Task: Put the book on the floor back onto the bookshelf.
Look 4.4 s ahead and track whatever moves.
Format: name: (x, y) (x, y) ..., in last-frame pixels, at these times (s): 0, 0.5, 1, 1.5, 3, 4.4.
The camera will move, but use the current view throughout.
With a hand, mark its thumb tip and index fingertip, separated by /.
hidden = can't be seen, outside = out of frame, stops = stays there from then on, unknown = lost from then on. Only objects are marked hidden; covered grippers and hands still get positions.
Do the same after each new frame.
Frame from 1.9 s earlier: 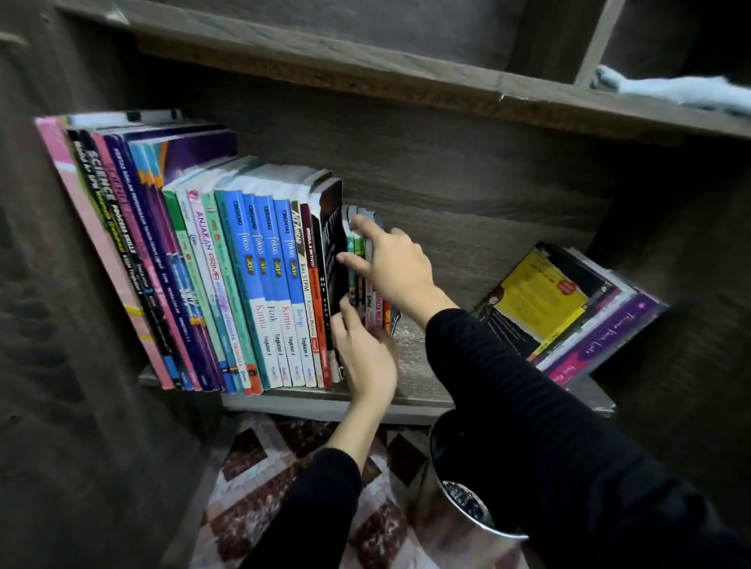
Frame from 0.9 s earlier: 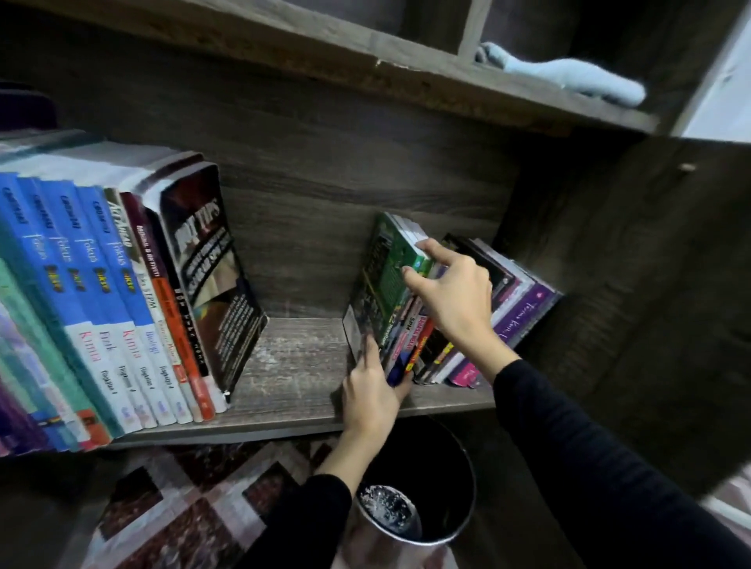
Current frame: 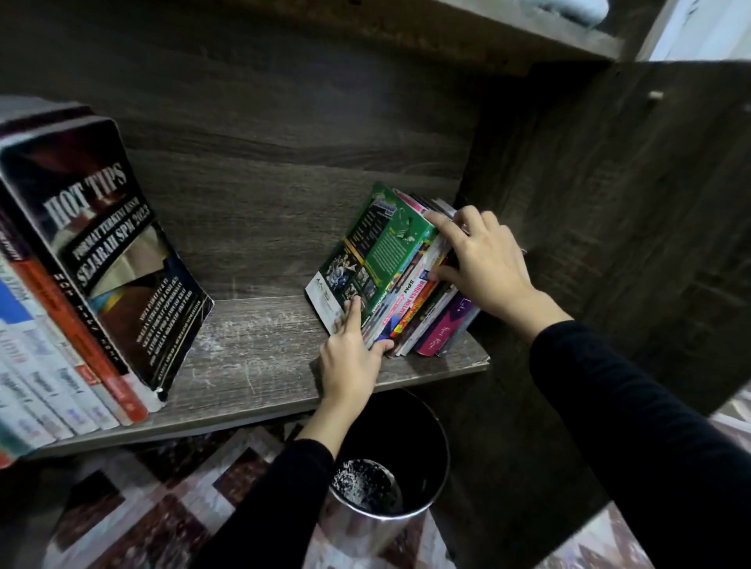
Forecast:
bunch of small books with green cover: (378, 267) (386, 276) (353, 317) stops
bunch of black, orange and beige books: (100, 270) (100, 270) (100, 270) (100, 270) (336, 249) (369, 268)
left hand: (391, 336)/(348, 290) (378, 352)/(346, 302) (267, 359)/(247, 330) (107, 360)/(10, 300) (340, 359)/(321, 324) (344, 396)/(320, 350)
right hand: (433, 273)/(434, 208) (437, 283)/(444, 271) (343, 309)/(355, 302) (79, 256)/(101, 217) (359, 227)/(367, 230) (402, 324)/(404, 324)

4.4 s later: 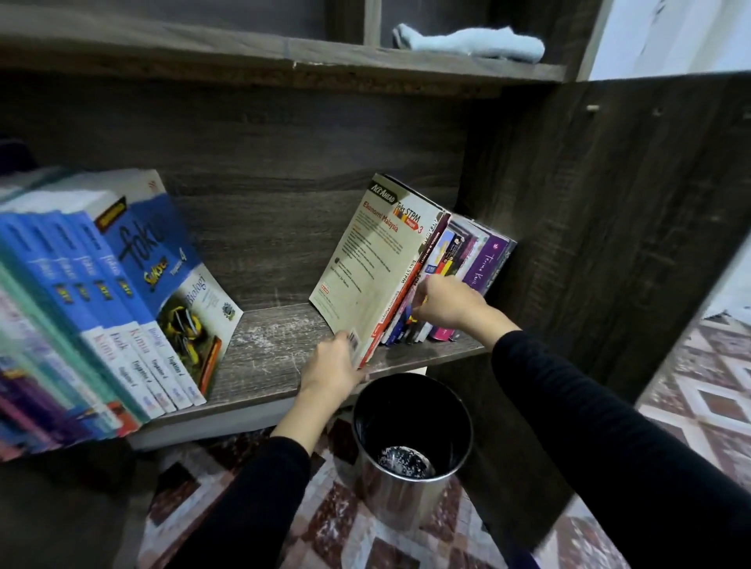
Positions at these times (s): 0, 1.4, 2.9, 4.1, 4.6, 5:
bunch of black, orange and beige books: (381, 267) (402, 274) stops
bunch of blue Fokus textbooks: (141, 293) (103, 284) (248, 270) (352, 272) (345, 276) (309, 265)
left hand: (372, 375)/(350, 340) (179, 375)/(110, 326) (286, 362)/(238, 326) (357, 352)/(324, 313) (333, 366)/(316, 328) (166, 383)/(112, 348)
right hand: (413, 310)/(415, 311) (45, 273)/(116, 220) (250, 245)/(290, 231) (412, 264)/(412, 270) (375, 318)/(381, 324) (228, 313)/(230, 295)

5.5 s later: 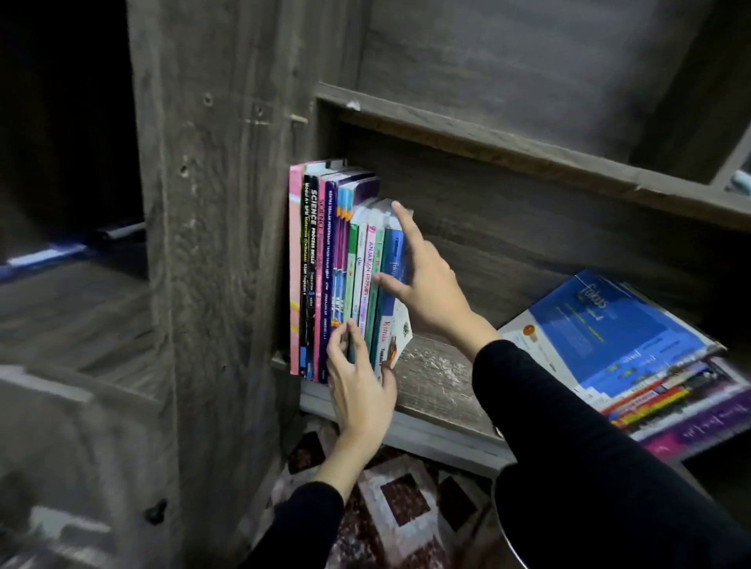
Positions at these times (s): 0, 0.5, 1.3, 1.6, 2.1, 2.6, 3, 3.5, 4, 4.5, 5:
bunch of pink-white, green and blue books: (383, 287) (383, 289) (410, 290) (421, 292) (450, 304) (495, 315) (534, 329) (541, 332) (546, 335) (557, 330) (557, 330)
left hand: (388, 373)/(352, 324) (392, 374)/(356, 325) (402, 382)/(385, 329) (415, 383)/(401, 332) (420, 400)/(407, 356) (462, 421)/(468, 375) (491, 419)/(497, 377) (505, 430)/(488, 370) (507, 425)/(490, 368) (470, 380)/(457, 338) (363, 343)/(336, 301)
right hand: (372, 271)/(395, 202) (368, 253)/(390, 224) (425, 264)/(432, 225) (434, 264)/(455, 234) (482, 282)/(496, 256) (552, 296)/(563, 279) (598, 320)/(617, 302) (612, 351)/(622, 311) (618, 354)/(654, 324) (591, 322)/(587, 315) (418, 286)/(416, 275)

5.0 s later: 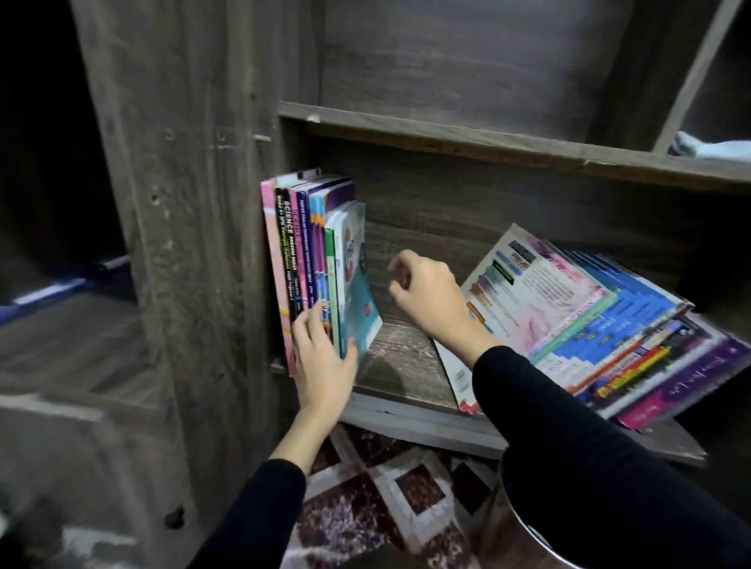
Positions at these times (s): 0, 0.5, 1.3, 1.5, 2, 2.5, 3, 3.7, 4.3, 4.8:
bunch of purple, light blue and teal workbooks: (344, 279) (340, 268) (385, 276) (428, 284) (504, 312) (511, 317) (524, 331) stops
bunch of navy and black workbooks: (298, 264) (298, 264) (298, 264) (298, 264) (298, 264) (298, 264) (298, 264) (307, 262) (328, 266) (405, 285)
left hand: (350, 339)/(321, 302) (355, 341)/(320, 300) (382, 364)/(350, 327) (424, 378)/(397, 336) (483, 400)/(461, 350) (486, 398)/(463, 358) (364, 390)/(352, 367) (322, 346)/(278, 295) (345, 350)/(306, 303) (393, 375)/(365, 334)
right hand: (394, 279)/(391, 268) (302, 249)/(329, 210) (382, 251)/(406, 257) (440, 264)/(465, 269) (545, 312)/(564, 308) (550, 318)/(582, 349) (466, 345)/(486, 358) (282, 265)/(323, 217) (310, 250)/(351, 205) (404, 265)/(449, 239)

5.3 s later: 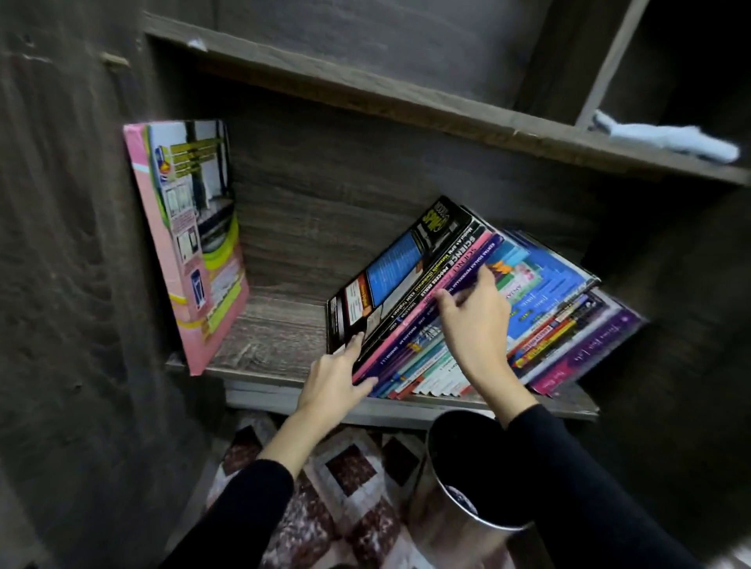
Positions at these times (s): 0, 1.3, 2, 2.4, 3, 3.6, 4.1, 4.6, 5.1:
large pink book: (194, 241) (194, 241) (169, 233) (208, 231) (362, 261) (394, 277) (399, 282) (291, 327) (291, 327)
left hand: (377, 370)/(357, 319) (290, 375)/(271, 347) (191, 325)/(163, 284) (232, 331)/(199, 275) (338, 355)/(344, 294) (339, 356)/(367, 303) (354, 358)/(370, 301) (466, 355)/(461, 307) (655, 552)/(654, 514)
right hand: (442, 286)/(475, 261) (367, 346)/(373, 341) (131, 205)/(170, 166) (204, 194)/(228, 159) (390, 234)/(404, 239) (431, 279)/(433, 295) (434, 289)/(440, 300) (564, 373)/(557, 363) outside

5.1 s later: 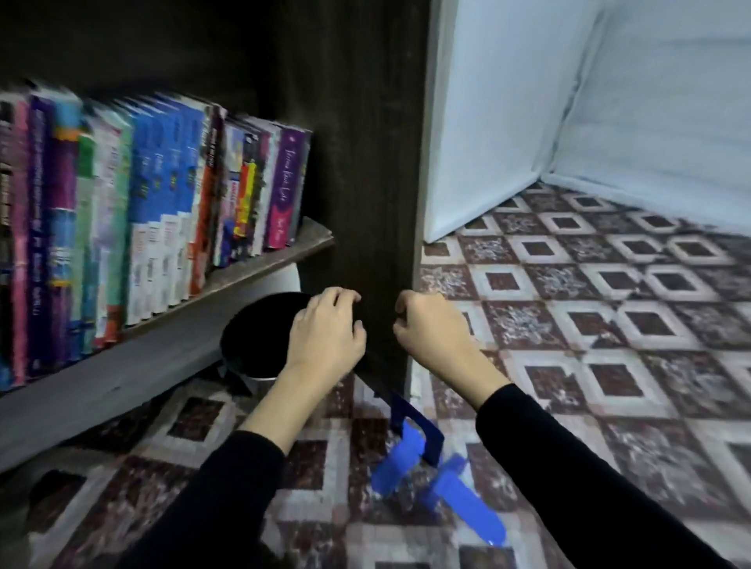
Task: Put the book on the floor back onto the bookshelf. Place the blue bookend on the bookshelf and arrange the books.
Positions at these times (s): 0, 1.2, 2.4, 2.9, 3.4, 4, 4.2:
blue metal bookend: (460, 495) (489, 482) (430, 424) (100, 408) outside outside outside
left hand: (360, 314)/(356, 288) (455, 464)/(477, 424) (399, 341)/(420, 285) (155, 282)/(174, 204) outside outside outside
right hand: (400, 313)/(400, 308) (539, 521)/(533, 508) (513, 385)/(516, 377) (342, 313)/(350, 303) (83, 289)/(100, 275) outside outside

